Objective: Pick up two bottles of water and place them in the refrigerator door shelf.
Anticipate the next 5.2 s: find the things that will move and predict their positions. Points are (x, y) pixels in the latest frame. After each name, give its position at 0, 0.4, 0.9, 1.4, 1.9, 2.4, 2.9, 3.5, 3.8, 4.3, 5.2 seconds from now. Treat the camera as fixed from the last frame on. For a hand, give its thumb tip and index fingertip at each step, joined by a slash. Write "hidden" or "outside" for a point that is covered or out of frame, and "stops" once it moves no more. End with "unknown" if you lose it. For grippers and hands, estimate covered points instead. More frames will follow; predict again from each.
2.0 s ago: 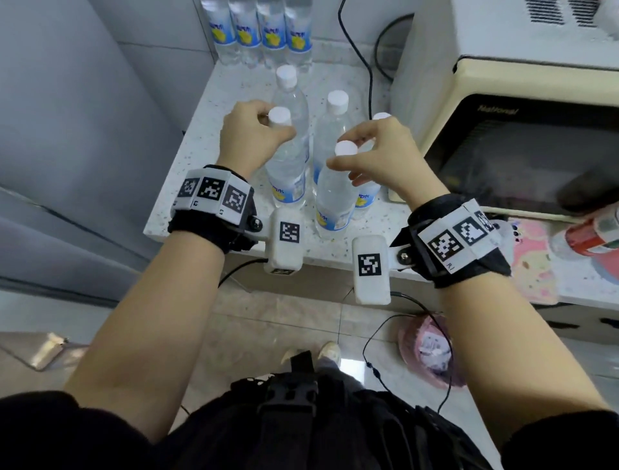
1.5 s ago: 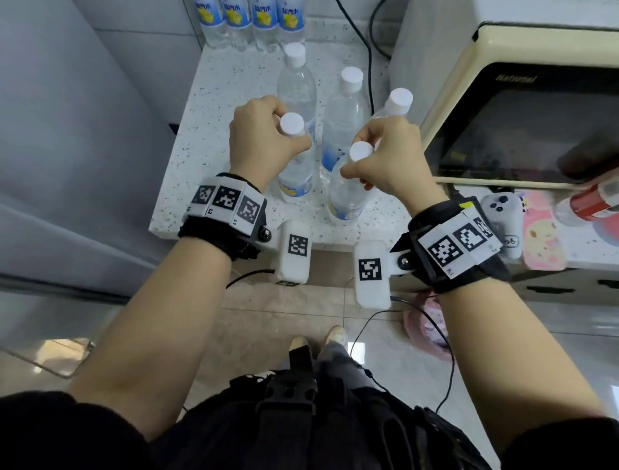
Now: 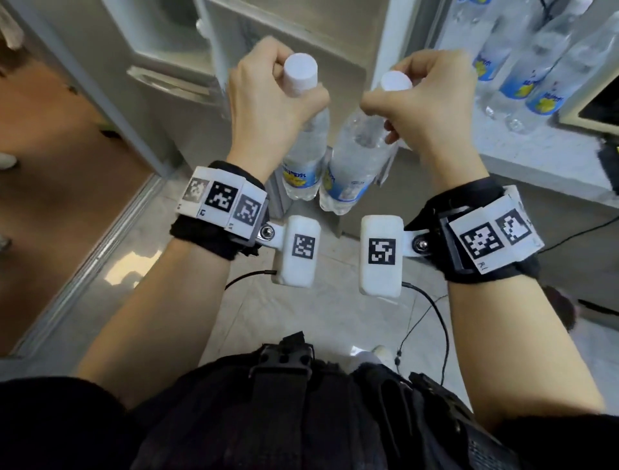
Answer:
clear water bottle with white cap: (358, 153) (340, 72) (329, 72) (319, 111) (321, 124) (333, 125) stops
clear water bottle with white cap: (304, 141) (281, 66) (299, 76) (295, 106) (292, 119) (294, 104) stops
clear water bottle with white cap: (561, 85) (561, 85) (561, 85) (561, 85) (561, 85) (561, 85) (561, 85) (561, 85) (561, 85) (557, 83) (550, 115)
clear water bottle with white cap: (532, 66) (532, 66) (532, 66) (532, 66) (532, 66) (532, 66) (532, 66) (532, 66) (532, 66) (531, 65) (511, 108)
left hand: (321, 92)/(299, 78) (289, 9)/outside (307, 41)/(290, 28) (297, 89)/(289, 74) (292, 106)/(285, 95) (302, 58)/(299, 75) (481, 92)/(467, 110) (566, 99)/(555, 101) (587, 40)/(579, 32) (594, 16)/(580, 2) (572, 59)/(556, 51)
right hand: (363, 103)/(383, 96) (340, 6)/(360, 1) (337, 35)/(354, 21) (321, 90)/(334, 85) (314, 111)/(329, 113) (324, 86)/(335, 100) (476, 127)/(479, 128) (599, 122)/(603, 112) outside (607, 25)/(613, 23) (593, 69)/(603, 65)

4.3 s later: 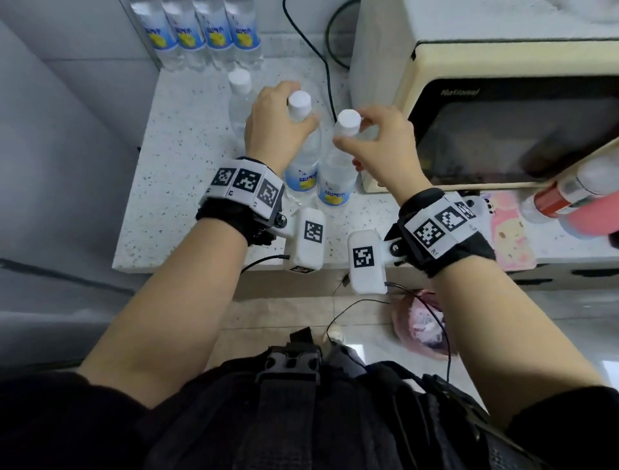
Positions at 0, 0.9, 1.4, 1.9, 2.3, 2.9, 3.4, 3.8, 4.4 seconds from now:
clear water bottle with white cap: (339, 165) (340, 217) (308, 350) outside outside outside outside outside outside
clear water bottle with white cap: (303, 150) (293, 222) (253, 353) outside outside outside outside outside outside
left hand: (321, 117)/(303, 94) (306, 196)/(285, 187) (252, 377)/(228, 367) outside outside outside outside outside outside
right hand: (335, 135)/(346, 123) (332, 209)/(344, 198) (285, 399)/(290, 378) outside outside outside outside outside outside

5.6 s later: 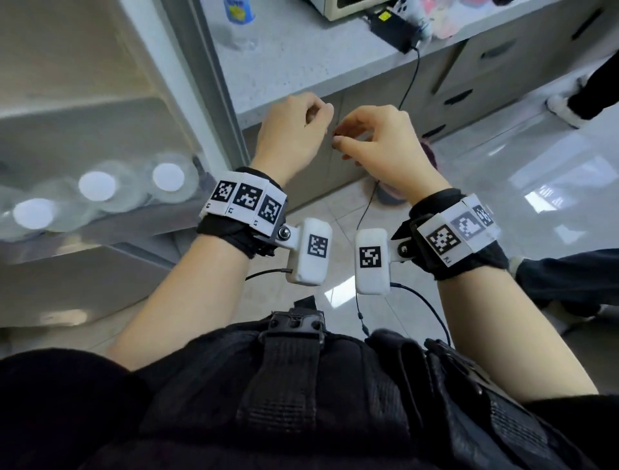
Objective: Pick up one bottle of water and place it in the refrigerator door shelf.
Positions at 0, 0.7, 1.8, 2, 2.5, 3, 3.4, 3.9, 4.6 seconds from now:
clear water bottle with white cap: (240, 15) (240, 15) outside (253, 0) (298, 83) (224, 278) (118, 361) outside outside
left hand: (329, 107)/(330, 122) outside outside outside outside/(314, 19) (207, 220)/(212, 255) (26, 351)/(52, 376) outside outside
right hand: (335, 135)/(335, 131) outside outside outside (317, 55)/(316, 53) (235, 239)/(237, 241) (109, 310)/(101, 315) outside outside

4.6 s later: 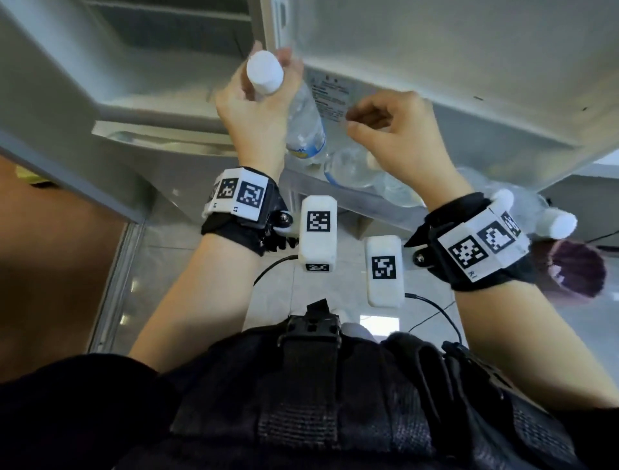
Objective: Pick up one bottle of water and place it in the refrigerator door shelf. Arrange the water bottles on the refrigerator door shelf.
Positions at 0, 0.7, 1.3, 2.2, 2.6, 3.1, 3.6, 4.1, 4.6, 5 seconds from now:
clear water bottle with white cap: (522, 206) (522, 206) (522, 206) (509, 207) (512, 166) (515, 173) (524, 212) stops
clear water bottle with white cap: (469, 186) (469, 186) (473, 191) (479, 199) (486, 149) (471, 180) stops
clear water bottle with white cap: (401, 186) (401, 186) (401, 186) (401, 186) (401, 186) (401, 186) (409, 185) (407, 160) (398, 156) (393, 161)
clear water bottle with white cap: (350, 167) (344, 166) (360, 161) (360, 161) (360, 161) (360, 161) (365, 168) (360, 143) (352, 143) (354, 141)
clear water bottle with white cap: (298, 118) (300, 153) (283, 152) (283, 152) (283, 152) (283, 152) (283, 152) (283, 152) (292, 153) (300, 153)
left hand: (299, 71)/(286, 59) (309, 171)/(304, 145) (398, 141)/(404, 137) (498, 211)/(509, 188) (532, 133)/(502, 117) (488, 116)/(471, 123) (368, 170)/(371, 144) (377, 109)/(369, 74) (375, 109)/(355, 79) (306, 174)/(283, 132)
right hand: (352, 123)/(347, 119) (337, 150)/(335, 135) (420, 169)/(419, 152) (528, 209)/(549, 200) (550, 160)/(572, 132) (557, 137)/(568, 118) (420, 206)/(436, 171) (426, 121)/(427, 128) (406, 115)/(416, 114) (407, 131)/(418, 117)

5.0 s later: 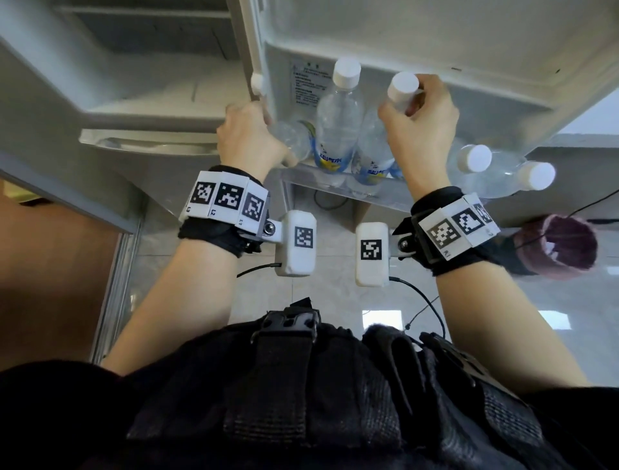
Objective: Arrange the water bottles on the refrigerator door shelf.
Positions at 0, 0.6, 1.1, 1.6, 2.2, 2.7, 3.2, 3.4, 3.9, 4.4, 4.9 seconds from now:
clear water bottle with white cap: (503, 174) (503, 174) (503, 174) (503, 174) (503, 174) (455, 212) (460, 187) (465, 181) (466, 171) (475, 176) (468, 184)
clear water bottle with white cap: (450, 163) (450, 163) (435, 160) (421, 165) (414, 186) (417, 188) (416, 179) (420, 176) (424, 166) (430, 164) (425, 172)
clear water bottle with white cap: (379, 138) (384, 137) (384, 137) (376, 154) (370, 170) (366, 159) hidden hidden hidden (378, 139) (377, 145)
clear water bottle with white cap: (338, 121) (338, 121) (341, 121) (326, 128) stops
clear water bottle with white cap: (288, 141) (301, 118) (293, 102) (283, 104) stops
left hand: (296, 159)/(270, 119) (309, 76)/(302, 52) (358, 63)/(374, 60) (395, 100)/(410, 103) (426, 123)/(425, 125) (449, 153)/(422, 126) (461, 145)/(434, 116) (464, 141)/(440, 114) (464, 131)/(440, 114) (473, 129)/(450, 109) (466, 137)/(447, 108)
right hand: (390, 106)/(400, 92) (422, 105)/(430, 92) (439, 161)/(463, 145) (440, 130)/(465, 113) (469, 157)/(483, 155) (463, 212)/(495, 205) (488, 158)/(496, 136) (473, 144)/(513, 145) (485, 125)/(513, 127) (492, 146)/(517, 130) (483, 153)/(504, 130)

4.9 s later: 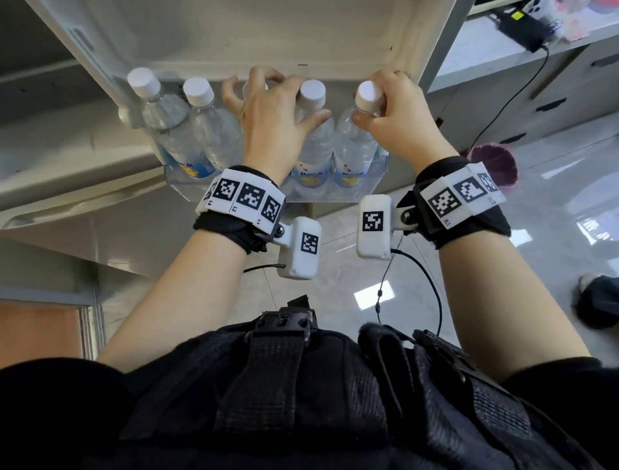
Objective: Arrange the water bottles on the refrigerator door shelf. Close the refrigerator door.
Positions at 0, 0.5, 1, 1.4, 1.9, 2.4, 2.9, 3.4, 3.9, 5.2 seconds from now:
clear water bottle with white cap: (312, 145) (300, 139) (300, 139) (300, 139) (300, 139) (300, 139) (300, 139) (300, 139) hidden hidden
clear water bottle with white cap: (261, 136) (262, 149) (257, 136) (263, 136) stops
clear water bottle with white cap: (216, 133) (216, 133) (213, 135) (212, 138) (195, 138) (194, 142) (200, 141) (214, 153) stops
clear water bottle with white cap: (172, 126) (172, 126) (172, 126) (172, 126) (172, 126) (169, 134) (162, 144) (170, 147) stops
refrigerator door: (266, 48) (266, 48) (266, 48) (266, 48) (266, 48) (266, 48) (266, 48) (266, 48) (266, 48) (309, 146)
left hand: (330, 104)/(307, 84) (205, 115)/(197, 91) (218, 109)/(209, 77) (218, 106)/(208, 80) (135, 77)/(121, 70) (161, 101)/(137, 86) (160, 102)/(143, 97) (156, 64)/(135, 50) (399, 30)/(390, 42) (408, 165)/(399, 186)
right hand: (354, 113)/(365, 88) (313, 119)/(316, 99) (253, 109)/(261, 76) (253, 106)/(274, 90) (205, 94)/(221, 73) (187, 112)/(198, 81) (202, 108)/(202, 82) (239, 92)/(239, 79) (449, 54)/(443, 56) (439, 160)/(453, 137)

